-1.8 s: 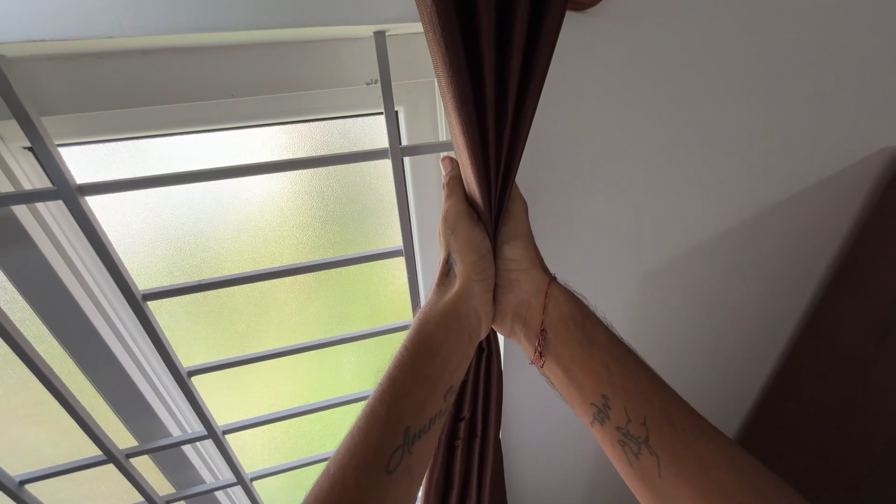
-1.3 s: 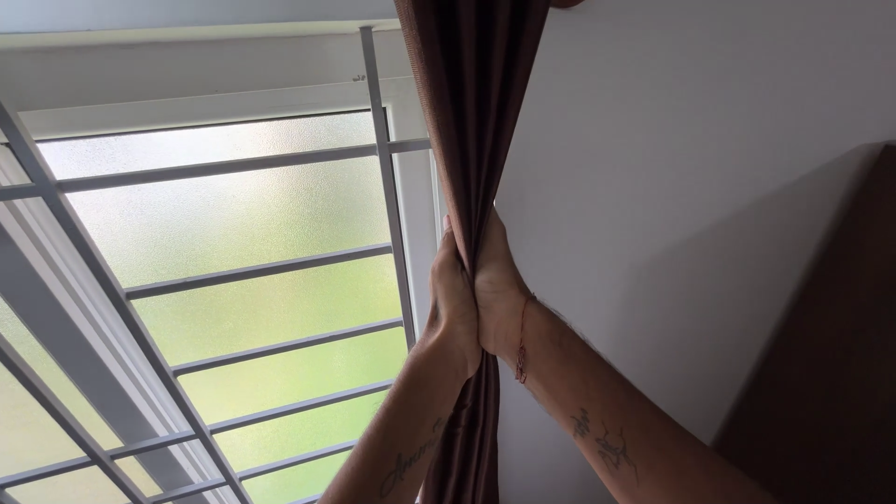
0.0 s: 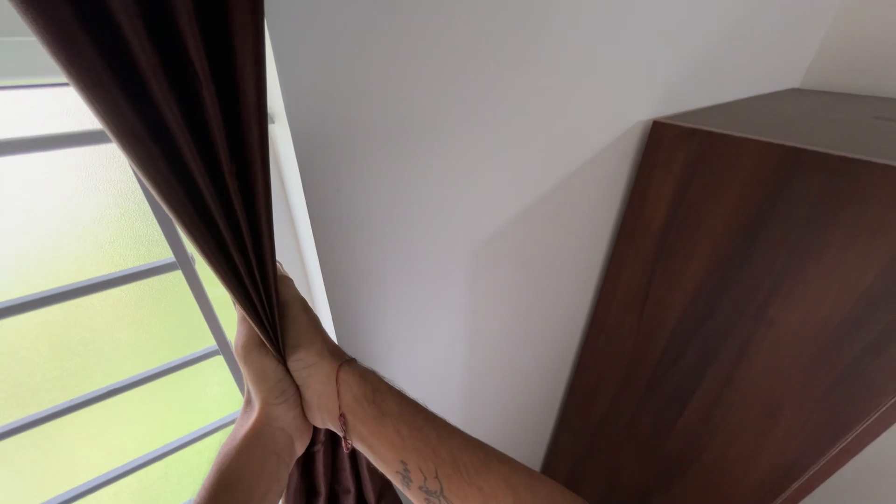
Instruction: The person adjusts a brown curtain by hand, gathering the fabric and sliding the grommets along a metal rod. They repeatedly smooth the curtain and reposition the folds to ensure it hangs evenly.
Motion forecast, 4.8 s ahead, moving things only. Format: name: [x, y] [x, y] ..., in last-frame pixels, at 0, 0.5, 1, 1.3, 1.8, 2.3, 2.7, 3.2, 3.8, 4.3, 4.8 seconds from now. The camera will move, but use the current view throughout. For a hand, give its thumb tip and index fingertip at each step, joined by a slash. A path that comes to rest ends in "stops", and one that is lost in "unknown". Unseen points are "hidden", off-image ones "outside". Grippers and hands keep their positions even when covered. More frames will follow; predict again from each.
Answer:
brown grommet curtain: [224, 224] [228, 264] [280, 295] [294, 300] [305, 328] [313, 352] [308, 353] [316, 339] [337, 327] [319, 293] [256, 218]
left hand: [244, 289]/[284, 291] [254, 315]/[297, 314] [292, 361]/[292, 354] [294, 398]/[306, 392] [302, 437]/[319, 427] [303, 458]/[327, 449] [304, 456]/[312, 430] [315, 463]/[329, 451] [297, 471]/[311, 417] [159, 381]/[213, 307] [12, 240]/[121, 165]
right hand: [267, 284]/[217, 312] [273, 302]/[241, 327] [299, 382]/[283, 388] [313, 402]/[296, 402] [316, 435]/[308, 430] [317, 446]/[305, 437] [313, 464]/[306, 440] [322, 458]/[313, 444] [350, 443]/[332, 442] [420, 280]/[358, 292] [394, 166]/[280, 164]

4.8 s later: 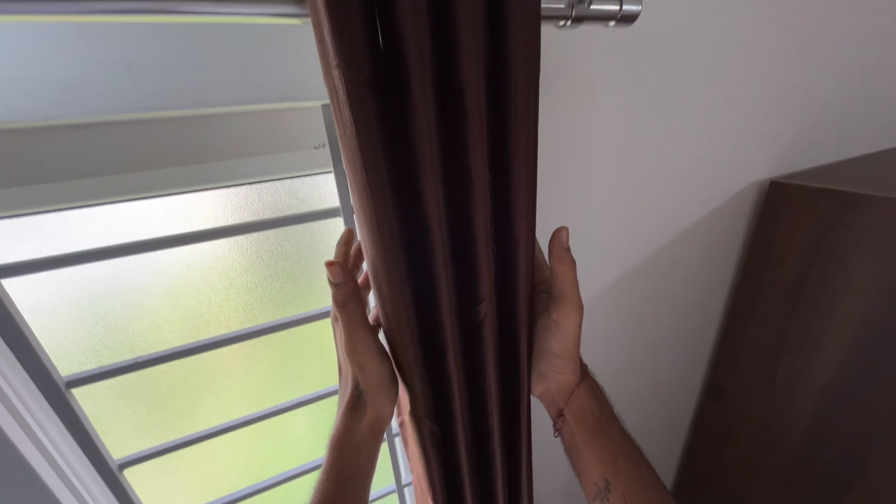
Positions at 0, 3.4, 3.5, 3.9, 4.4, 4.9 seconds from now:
brown grommet curtain: [455, 266] [359, 175] [354, 175] [367, 182] [367, 192] [378, 204]
right hand: [554, 235]/[469, 229] [318, 156]/[382, 172] [323, 147]/[378, 178] [328, 156]/[386, 196] [322, 167]/[382, 196] [332, 181]/[380, 221]

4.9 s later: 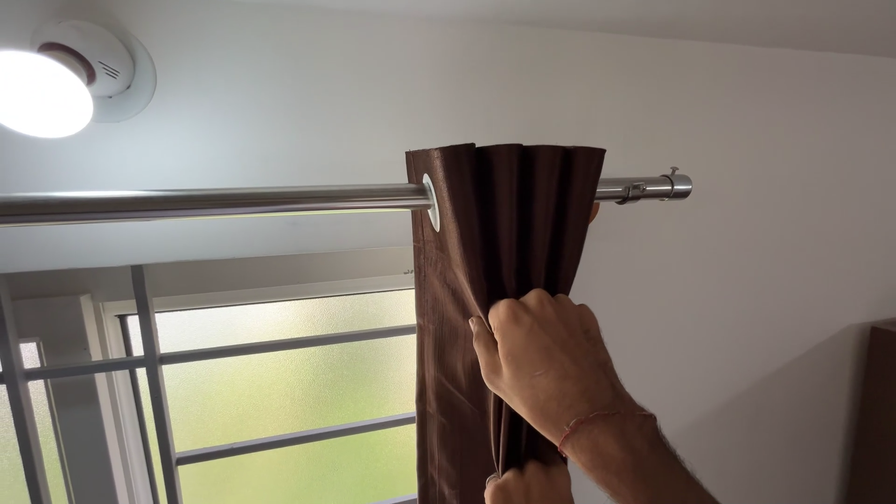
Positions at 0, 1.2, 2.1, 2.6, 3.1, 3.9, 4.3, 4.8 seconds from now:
brown grommet curtain: [493, 336] [487, 338] [492, 337] [489, 310] [491, 295] [489, 352] [499, 366] [497, 397]
left hand: [560, 471]/[540, 470] [567, 455]/[558, 441] [551, 456]/[542, 424] [572, 492]/[561, 489] outside outside outside outside
right hand: [476, 326]/[517, 362] [472, 323]/[523, 358] [485, 314]/[527, 342] [489, 365]/[522, 385] [506, 415]/[538, 437] outside outside outside

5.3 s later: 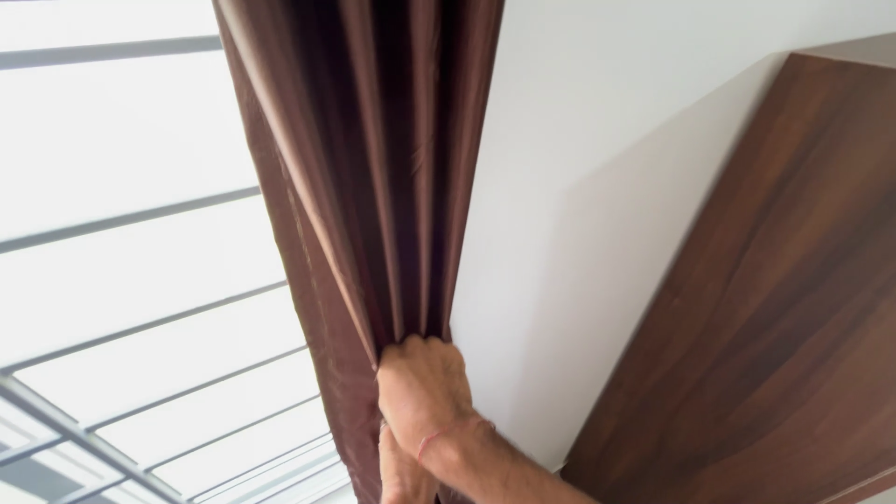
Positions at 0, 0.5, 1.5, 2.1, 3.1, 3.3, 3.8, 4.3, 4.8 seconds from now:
brown grommet curtain: [375, 224] [376, 281] [365, 287] [372, 291] [410, 290] [408, 278] [401, 228] [383, 155] [355, 55]
left hand: [431, 441]/[425, 424] [428, 467]/[422, 441] outside/[423, 493] outside/[415, 499] outside outside [339, 384]/[363, 389] [269, 311]/[312, 288] [223, 185]/[240, 140]
right hand: [392, 373]/[395, 376] [399, 422]/[403, 423] [384, 454]/[398, 467] [377, 475]/[393, 491] outside [493, 463]/[499, 458] [421, 371]/[416, 398] [407, 286]/[403, 254] [455, 142]/[407, 151]

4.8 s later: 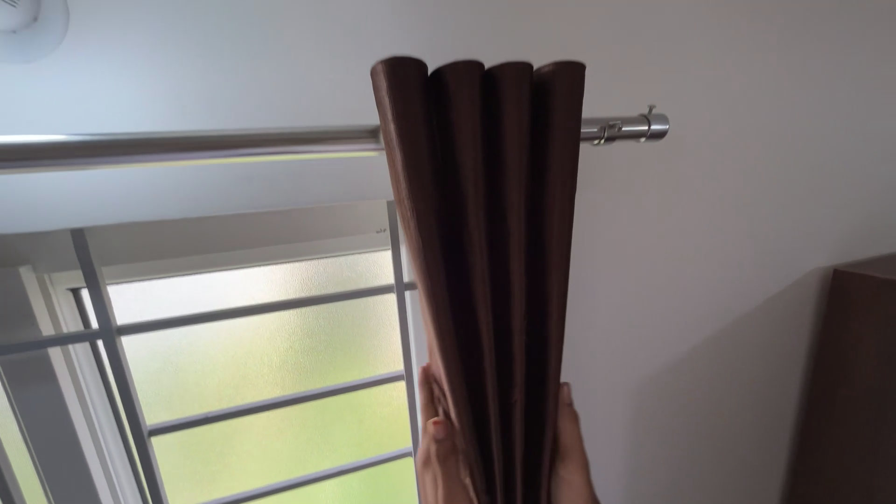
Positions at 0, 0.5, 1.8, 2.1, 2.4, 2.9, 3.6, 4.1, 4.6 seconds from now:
brown grommet curtain: [490, 301] [487, 278] [546, 255] [567, 258] [562, 263] [514, 264] [442, 283] [415, 298] [436, 298]
left hand: [433, 414]/[422, 368] [456, 335]/[400, 277] [527, 204]/[460, 165] [558, 205]/[493, 160] [551, 219]/[441, 168] [479, 204]/[386, 161] [267, 221]/[108, 135] [208, 233]/[174, 189] [232, 278]/[219, 204]
right hand: [579, 378]/[534, 373] [584, 316]/[547, 320] [643, 170]/[644, 148] [642, 158]/[643, 132] [644, 164]/[674, 115] [577, 165]/[627, 110] [554, 173]/[640, 115] [474, 216]/[527, 148] [343, 237]/[380, 157]

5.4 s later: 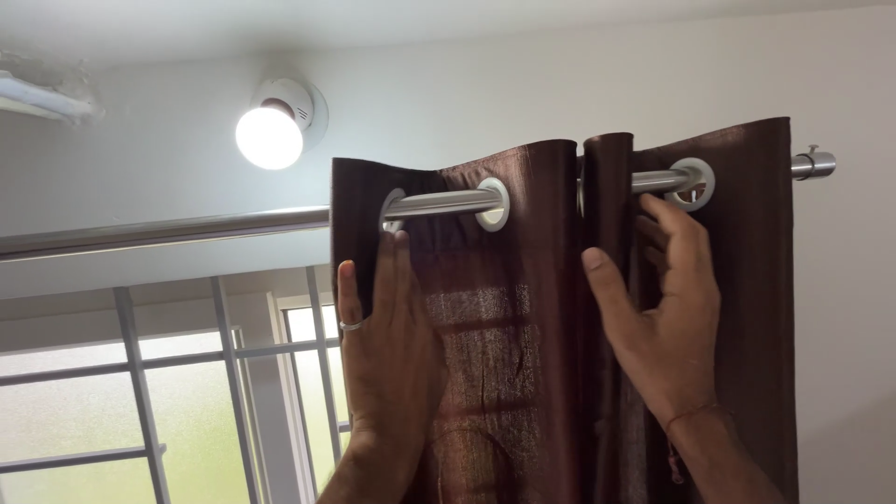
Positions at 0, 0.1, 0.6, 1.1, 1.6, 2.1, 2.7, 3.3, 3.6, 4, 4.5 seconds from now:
brown grommet curtain: [567, 329] [546, 329] [547, 331] [482, 325] [457, 323] [424, 329] [412, 341] [428, 336] [411, 339] [397, 354] [369, 354]
left hand: [423, 331]/[394, 291] [398, 329]/[361, 324] [401, 330]/[374, 261] [299, 320]/[254, 251] [266, 317]/[225, 246] [209, 326]/[160, 262] [279, 315]/[240, 248] [288, 339]/[254, 286] [169, 309]/[114, 257] outside/[94, 321] outside
right hand: [590, 259]/[639, 201] [595, 252]/[646, 199] [527, 283]/[572, 212] [495, 284]/[547, 204] [514, 277]/[568, 211] [509, 283]/[555, 222] [446, 295]/[498, 225] [443, 275]/[489, 220] [413, 297]/[461, 230] [414, 302]/[464, 237] [425, 309]/[471, 243]

